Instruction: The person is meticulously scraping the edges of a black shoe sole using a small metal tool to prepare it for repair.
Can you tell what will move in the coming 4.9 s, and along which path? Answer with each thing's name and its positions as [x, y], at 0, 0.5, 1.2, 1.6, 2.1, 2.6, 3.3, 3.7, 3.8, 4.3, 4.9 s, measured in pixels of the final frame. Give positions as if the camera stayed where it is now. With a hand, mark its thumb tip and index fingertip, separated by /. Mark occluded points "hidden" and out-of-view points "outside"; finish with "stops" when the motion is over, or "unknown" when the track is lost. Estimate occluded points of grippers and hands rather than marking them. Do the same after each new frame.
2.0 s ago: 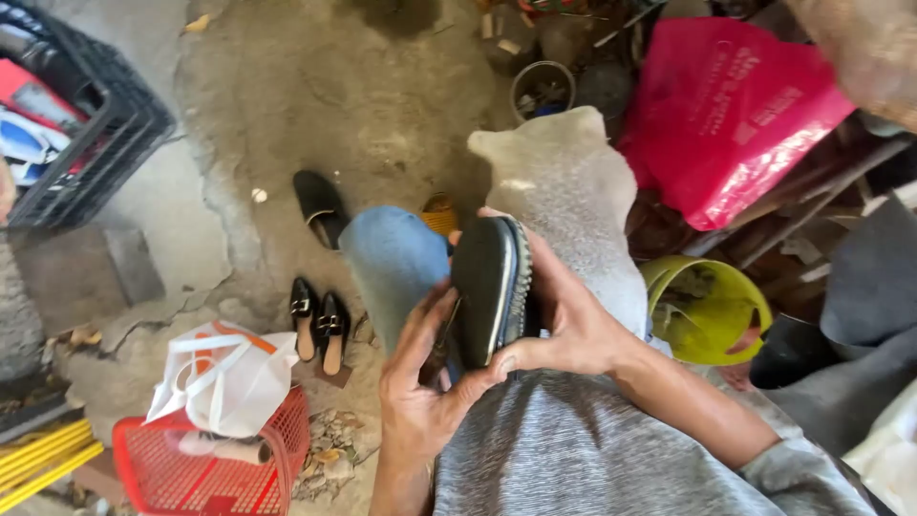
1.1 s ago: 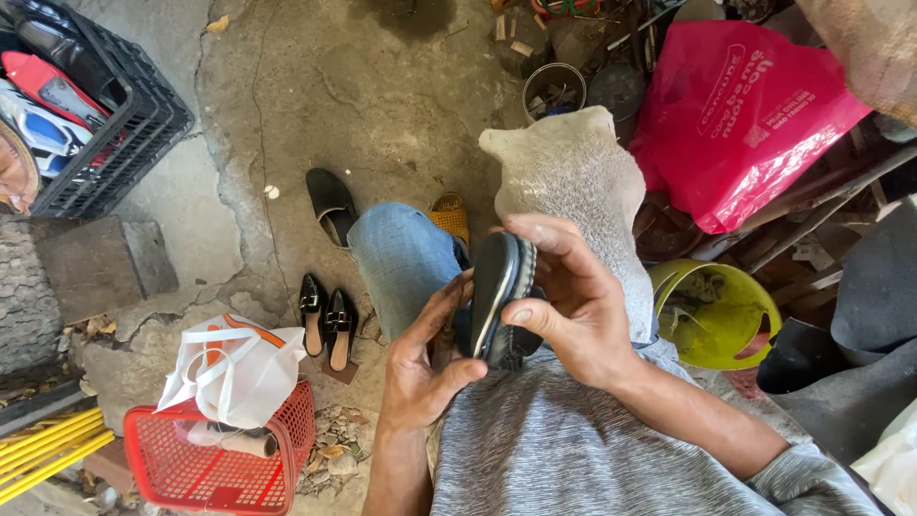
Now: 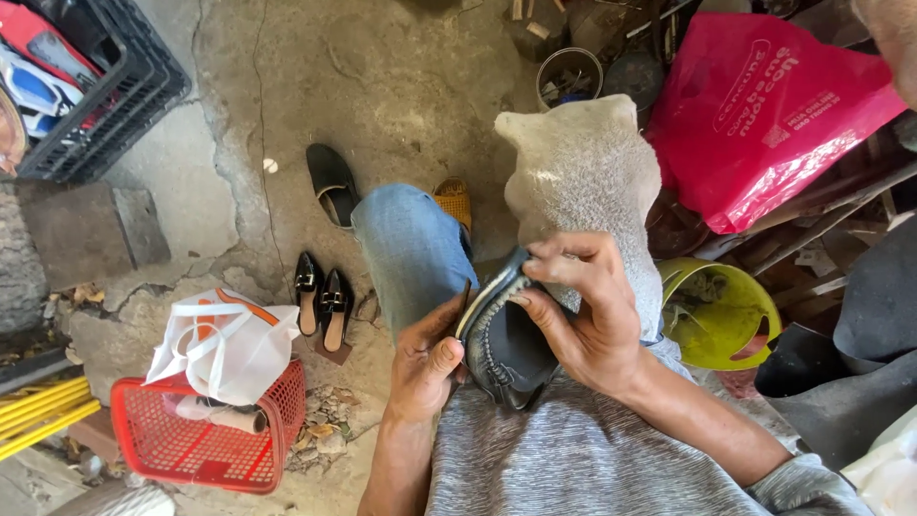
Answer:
black loafer shoe: [504, 330] [504, 337] [499, 284] [505, 290] [514, 288] [531, 256] [504, 223] [501, 218] [499, 215] [494, 218] [492, 212]
small metal tool with wooden handle: [461, 308] [463, 310] [476, 333] [468, 338] [463, 329] [392, 305] [460, 276] [465, 273] [462, 267] [453, 255] [448, 238]
left hand: [462, 342]/[475, 299] [456, 344]/[475, 302] [518, 338]/[481, 295] [498, 328]/[466, 287] [486, 319]/[462, 281] [407, 329]/[385, 290] [473, 301]/[467, 267] [479, 296]/[469, 266] [477, 288]/[466, 260] [461, 279]/[463, 244] [458, 258]/[458, 224]
right hand: [525, 291]/[533, 263] [535, 291]/[538, 296] [562, 268]/[531, 210] [560, 264]/[525, 216] [517, 296]/[501, 257] [577, 192]/[533, 187] [535, 180]/[517, 171] [529, 175]/[506, 172] [525, 174]/[506, 171] [508, 164]/[506, 182] [497, 161]/[499, 180]

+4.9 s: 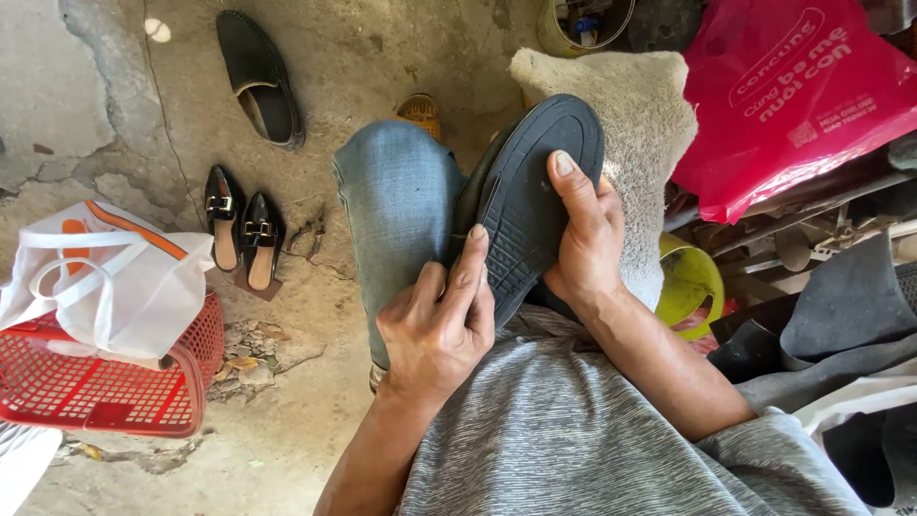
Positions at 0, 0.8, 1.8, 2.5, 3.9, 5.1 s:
black loafer shoe: [524, 209] [513, 245] [507, 230] [498, 248] [490, 253] [489, 276]
small metal tool with wooden handle: [468, 241] [445, 239] [455, 231] hidden [428, 229] [387, 289]
left hand: [476, 267]/[486, 227] [441, 303]/[440, 264] [468, 274]/[458, 237] [444, 232]/[441, 180] [434, 280]/[425, 239] [398, 335]/[381, 303]
right hand: [548, 146]/[537, 165] [540, 193]/[523, 185] [508, 182]/[507, 155] [495, 184]/[499, 161] [476, 208]/[469, 181] [465, 242]/[481, 232]

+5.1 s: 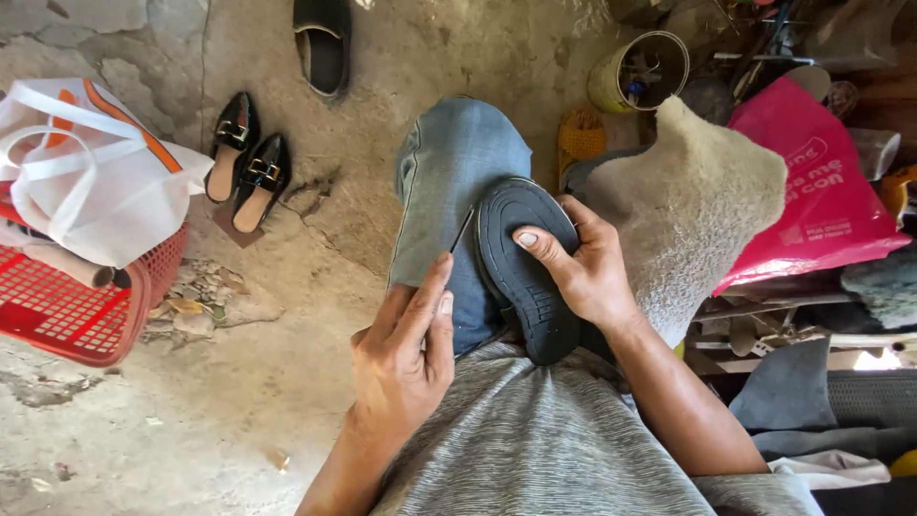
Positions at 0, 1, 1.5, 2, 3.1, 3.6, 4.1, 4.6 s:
black loafer shoe: [529, 272] [522, 277] [527, 259] [517, 246] [560, 240] [575, 242] [570, 234] [566, 233]
small metal tool with wooden handle: [451, 251] [500, 197] [435, 246] [435, 237] [424, 274] [430, 297] [413, 294] [420, 284]
left hand: [444, 299]/[444, 262] [482, 247]/[494, 210] [422, 291]/[422, 255] [418, 279]/[424, 240] [398, 303]/[414, 278] [417, 330]/[423, 301] [398, 329]/[401, 301] [398, 309]/[415, 286]
right hand: [522, 233]/[531, 230] [499, 250]/[538, 249] [507, 246]/[523, 231] [497, 252]/[511, 227] [557, 356]/[588, 302] [545, 273]/[523, 281] [478, 281]/[453, 311] [475, 288]/[453, 310]

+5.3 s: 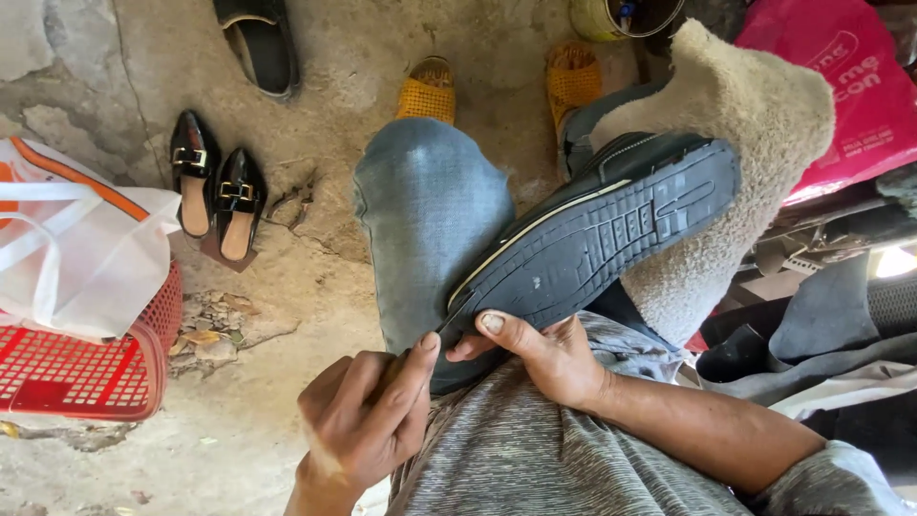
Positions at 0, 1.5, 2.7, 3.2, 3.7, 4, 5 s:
black loafer shoe: [593, 232] [593, 237] [606, 230] [593, 253] [582, 239] [579, 234] [571, 245]
small metal tool with wooden handle: [415, 355] [414, 355] [446, 310] [443, 319] [460, 323] [463, 315] [468, 309]
left hand: [414, 360]/[430, 341] [427, 362]/[441, 333] [475, 344]/[477, 288] [453, 355]/[474, 312] [461, 341]/[479, 314] [467, 330]/[490, 302] [457, 344]/[472, 321]
right hand: [481, 319]/[463, 354] [474, 320]/[459, 345] [476, 318]/[459, 323] [468, 350]/[464, 377] [481, 346]/[482, 371] stops

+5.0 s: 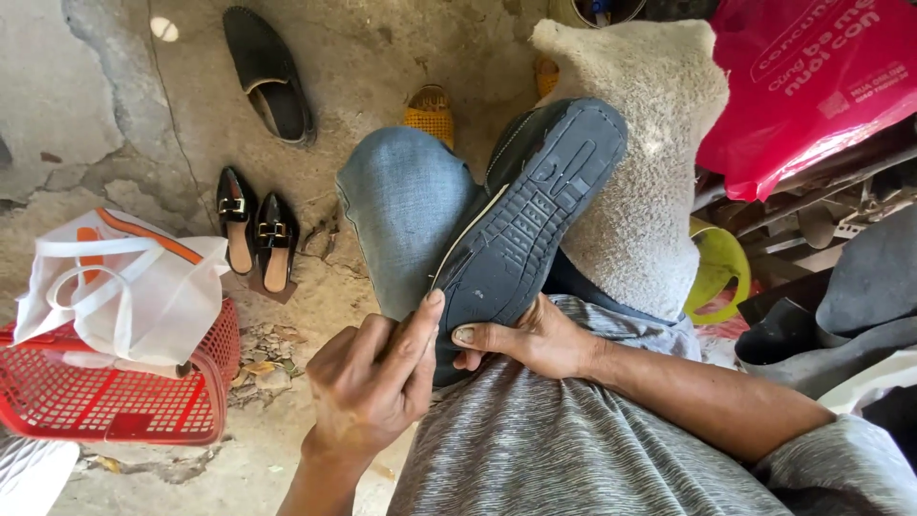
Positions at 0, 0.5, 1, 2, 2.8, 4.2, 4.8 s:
black loafer shoe: [527, 222] [531, 218] [527, 215] [526, 210] [524, 215] [529, 221] [630, 210]
small metal tool with wooden handle: [434, 292] [425, 303] [423, 294] [467, 243] [435, 280] [391, 361] [251, 420]
left hand: [431, 328]/[434, 301] [423, 324]/[436, 292] [433, 312]/[441, 277] [469, 270]/[482, 234] [440, 305]/[454, 266] [450, 367]/[406, 317] [352, 383]/[274, 326]
right hand: [458, 334]/[467, 357] [457, 331]/[467, 353] [451, 329]/[461, 351] [456, 331]/[467, 352] [455, 328]/[467, 345] [492, 424]/[465, 376] [776, 190]/[758, 95]

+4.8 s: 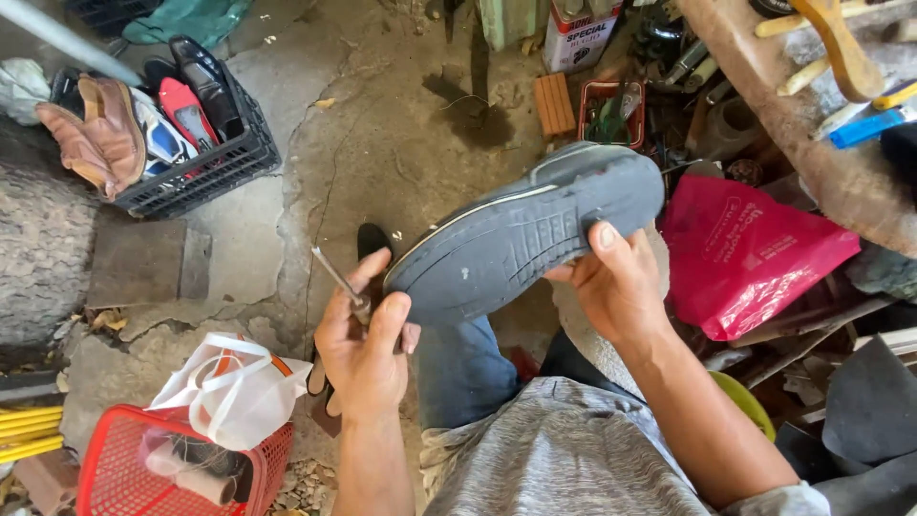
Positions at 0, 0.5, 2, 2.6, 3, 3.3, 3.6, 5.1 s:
black loafer shoe: [527, 234] [537, 247] [525, 255] [489, 276] [514, 298] [511, 307] [511, 309] [497, 312]
small metal tool with wooden handle: [358, 304] [364, 311] [411, 292] [446, 311] [477, 331] [481, 324] [478, 316] [471, 289]
left hand: [403, 298]/[380, 261] [410, 307]/[388, 267] [448, 295]/[426, 242] [488, 303]/[468, 267] [520, 328]/[502, 282] [517, 324]/[499, 273] [510, 317]/[492, 266] [502, 319]/[478, 251]
right hand: [603, 236]/[595, 207] [621, 242]/[611, 218] [592, 268]/[572, 294] [497, 333]/[566, 248] [498, 352]/[544, 253] [496, 363]/[524, 269] [494, 370]/[513, 273] [499, 368]/[511, 280]

